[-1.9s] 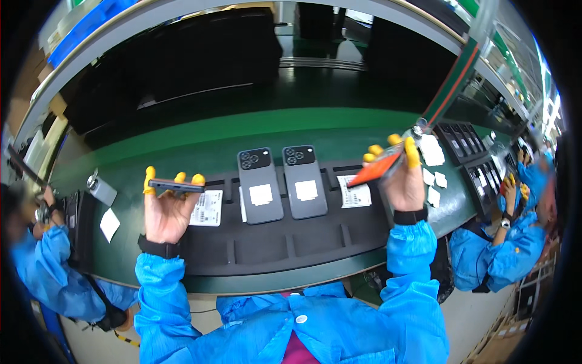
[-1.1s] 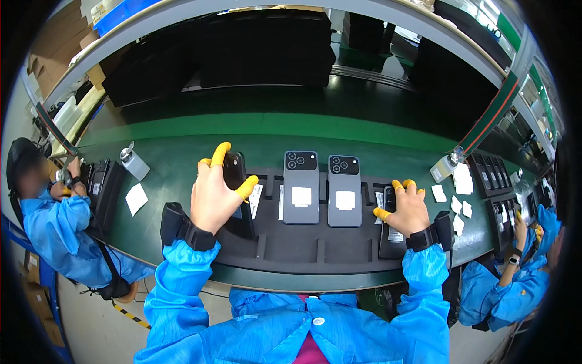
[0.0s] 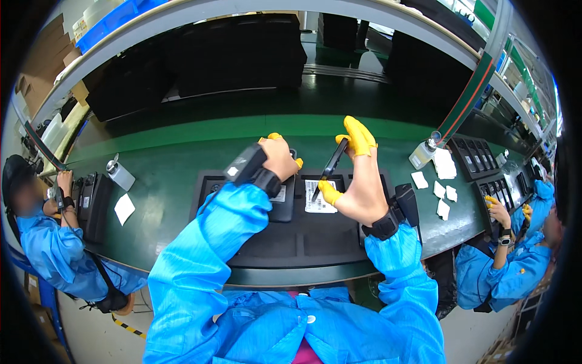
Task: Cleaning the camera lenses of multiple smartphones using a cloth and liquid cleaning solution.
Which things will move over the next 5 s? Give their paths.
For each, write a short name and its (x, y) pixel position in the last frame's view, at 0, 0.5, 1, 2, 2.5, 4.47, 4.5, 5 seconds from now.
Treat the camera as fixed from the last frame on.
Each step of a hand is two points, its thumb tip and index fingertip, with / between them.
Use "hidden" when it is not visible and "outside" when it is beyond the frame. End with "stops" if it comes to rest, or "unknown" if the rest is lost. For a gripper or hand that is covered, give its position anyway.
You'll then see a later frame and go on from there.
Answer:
black foam tray: (300, 221) (300, 221) (300, 221) (300, 221) (300, 221) (368, 104) (368, 103) (373, 101)
gray smartphone: (214, 191) (214, 191) (214, 191) (214, 191) (214, 191) (357, 107) (357, 106) (349, 100)
gray smartphone: (282, 194) (282, 208) (259, 175) (266, 186) (278, 221) (376, 103) stops
gray smartphone: (330, 168) (330, 192) (345, 168) (336, 170) (326, 220) (391, 96) stops
gray smartphone: hidden hidden (369, 221) (369, 221) (369, 221) (404, 92) (403, 91) (408, 97)
left hand: (299, 164)/(275, 148) (279, 240)/(281, 171) (256, 158)/(240, 133) (274, 164)/(250, 137) (290, 208)/(269, 176) (275, 187)/(285, 181) (274, 187)/(284, 181) (268, 191)/(278, 183)
right hand: (327, 181)/(347, 123) (329, 221)/(339, 157) (353, 158)/(363, 134) (328, 167)/(358, 124) (303, 210)/(325, 174) (351, 138)/(357, 126) (350, 137)/(356, 126) (338, 129)/(348, 124)

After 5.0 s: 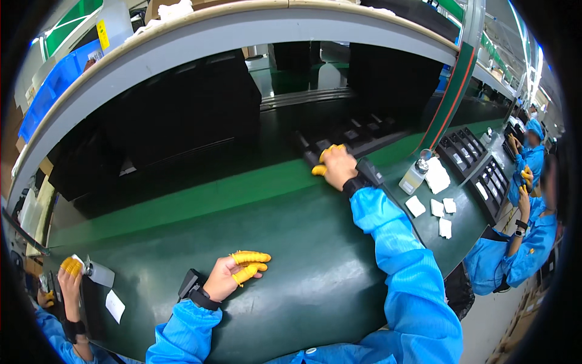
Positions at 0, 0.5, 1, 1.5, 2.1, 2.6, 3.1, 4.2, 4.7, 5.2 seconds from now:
black foam tray: (350, 138) (386, 144) stops
gray smartphone: (323, 145) (389, 155) (389, 155) (389, 155) (389, 155) (389, 155) (389, 155) hidden hidden hidden
gray smartphone: (351, 136) (389, 146) (389, 146) (389, 146) (389, 146) (389, 146) (389, 146) hidden hidden hidden
gray smartphone: (372, 127) (403, 134) (403, 134) (403, 134) (403, 134) (403, 134) hidden hidden hidden hidden
gray smartphone: (389, 121) (417, 129) (417, 129) (417, 129) hidden hidden hidden hidden hidden hidden
left hand: (256, 269)/(265, 257) (261, 263)/(270, 253) (259, 265)/(268, 256) (261, 267)/(269, 256) (262, 270)/(269, 256) (250, 272)/(260, 270) (257, 270)/(266, 264) (255, 255)/(268, 256) (255, 256)/(268, 254) unknown
right hand: (314, 170)/(324, 161) (281, 254)/(278, 260) (279, 269)/(274, 267) stops

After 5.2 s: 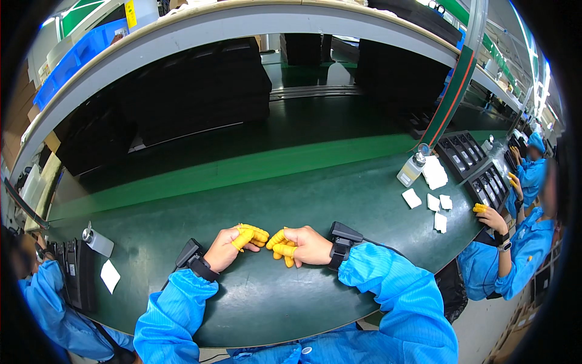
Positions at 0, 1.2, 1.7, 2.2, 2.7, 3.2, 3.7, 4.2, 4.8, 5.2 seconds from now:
black foam tray: hidden hidden hidden hidden hidden hidden hidden hidden (211, 118) (224, 210)
gray smartphone: hidden hidden hidden hidden hidden hidden hidden hidden (134, 112) (155, 216)
gray smartphone: hidden hidden hidden hidden hidden hidden hidden hidden (171, 104) (196, 208)
gray smartphone: hidden hidden hidden hidden hidden hidden hidden hidden (220, 101) (246, 198)
gray smartphone: hidden hidden hidden hidden hidden hidden hidden hidden (275, 102) (305, 187)
right hand: (275, 247)/(271, 247) (276, 246)/(269, 246) (276, 248)/(272, 247) (277, 247)/(272, 248) (277, 247)/(273, 248) (279, 250)/(274, 248) (283, 259)/(274, 257) (282, 263)/(275, 261) (296, 118)/(288, 121) (324, 202)/(315, 194)

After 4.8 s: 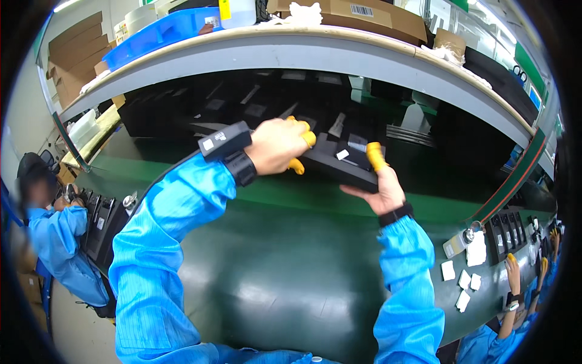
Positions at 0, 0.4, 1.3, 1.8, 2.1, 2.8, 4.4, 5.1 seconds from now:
black foam tray: (291, 136) (275, 235) (314, 276) (312, 281) (311, 282) (311, 286) (312, 293) (312, 293)
gray smartphone: (214, 106) (200, 223) (234, 268) (227, 277) (226, 277) (220, 280) (233, 274) (239, 258)
gray smartphone: (255, 109) (250, 219) (292, 262) (288, 270) (286, 271) (288, 277) stops
gray smartphone: (305, 123) (303, 225) (344, 267) (344, 278) (343, 279) stops
gray smartphone: (357, 141) (359, 236) (390, 276) (396, 288) (395, 289) (394, 295) (393, 284) (393, 266)
left hand: (297, 154)/(303, 143) (295, 266)/(298, 251) (225, 219)/(215, 214) (212, 208)/(206, 200) (210, 211)/(203, 201) (211, 215)/(204, 205) (250, 230)/(246, 221) (267, 213)/(258, 200)
right hand: (372, 163)/(364, 162) (372, 254)/(366, 243) (404, 244)/(414, 244) (420, 249)/(428, 250) (418, 250)/(427, 249) (423, 255)/(430, 252) (384, 248)/(393, 247) (378, 229)/(391, 220)

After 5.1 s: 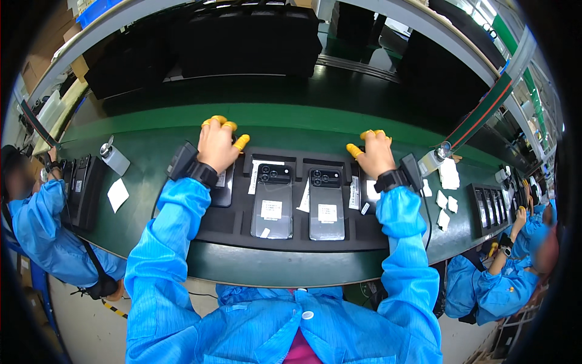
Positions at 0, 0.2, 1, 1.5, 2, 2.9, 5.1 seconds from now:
gray smartphone: (273, 200) (273, 203) (277, 175) stops
gray smartphone: (326, 204) (327, 206) (324, 179) stops
clear plastic protective films: hidden hidden hidden hidden hidden (369, 190) (286, 169)
left hand: (242, 139)/(233, 129) (280, 170)/(276, 163) (292, 143)/(278, 131) (328, 226)/(342, 202) (327, 229)/(340, 209) (351, 245)/(366, 218) (258, 278)/(271, 260)
right hand: (351, 148)/(362, 141) (311, 174)/(322, 168) (307, 154)/(320, 142) (360, 140)/(358, 135) (345, 154)/(341, 144) (377, 198)/(373, 198) (278, 210)/(277, 197)

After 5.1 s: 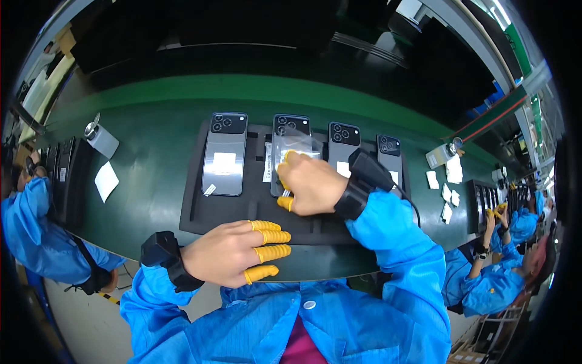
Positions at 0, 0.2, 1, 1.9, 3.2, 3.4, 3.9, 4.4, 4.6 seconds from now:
clear plastic protective films: (299, 149) (298, 136) (246, 133) (240, 133) (341, 119) (478, 190) hidden hidden hidden
left hand: (273, 272)/(287, 252) (276, 260)/(289, 239) (279, 276)/(286, 246) (210, 188)/(207, 165) (247, 210)/(241, 180) (244, 214)/(237, 182) (258, 211)/(247, 178) (241, 171)/(237, 135) (316, 221)/(342, 197)
right hand: (289, 193)/(288, 179) (289, 192)/(287, 180) (211, 195)/(213, 176) (228, 196)/(224, 181) (387, 101)/(375, 97) (508, 229)/(510, 212) (411, 255)/(417, 253) (452, 248)/(453, 257) (458, 192)/(457, 190)

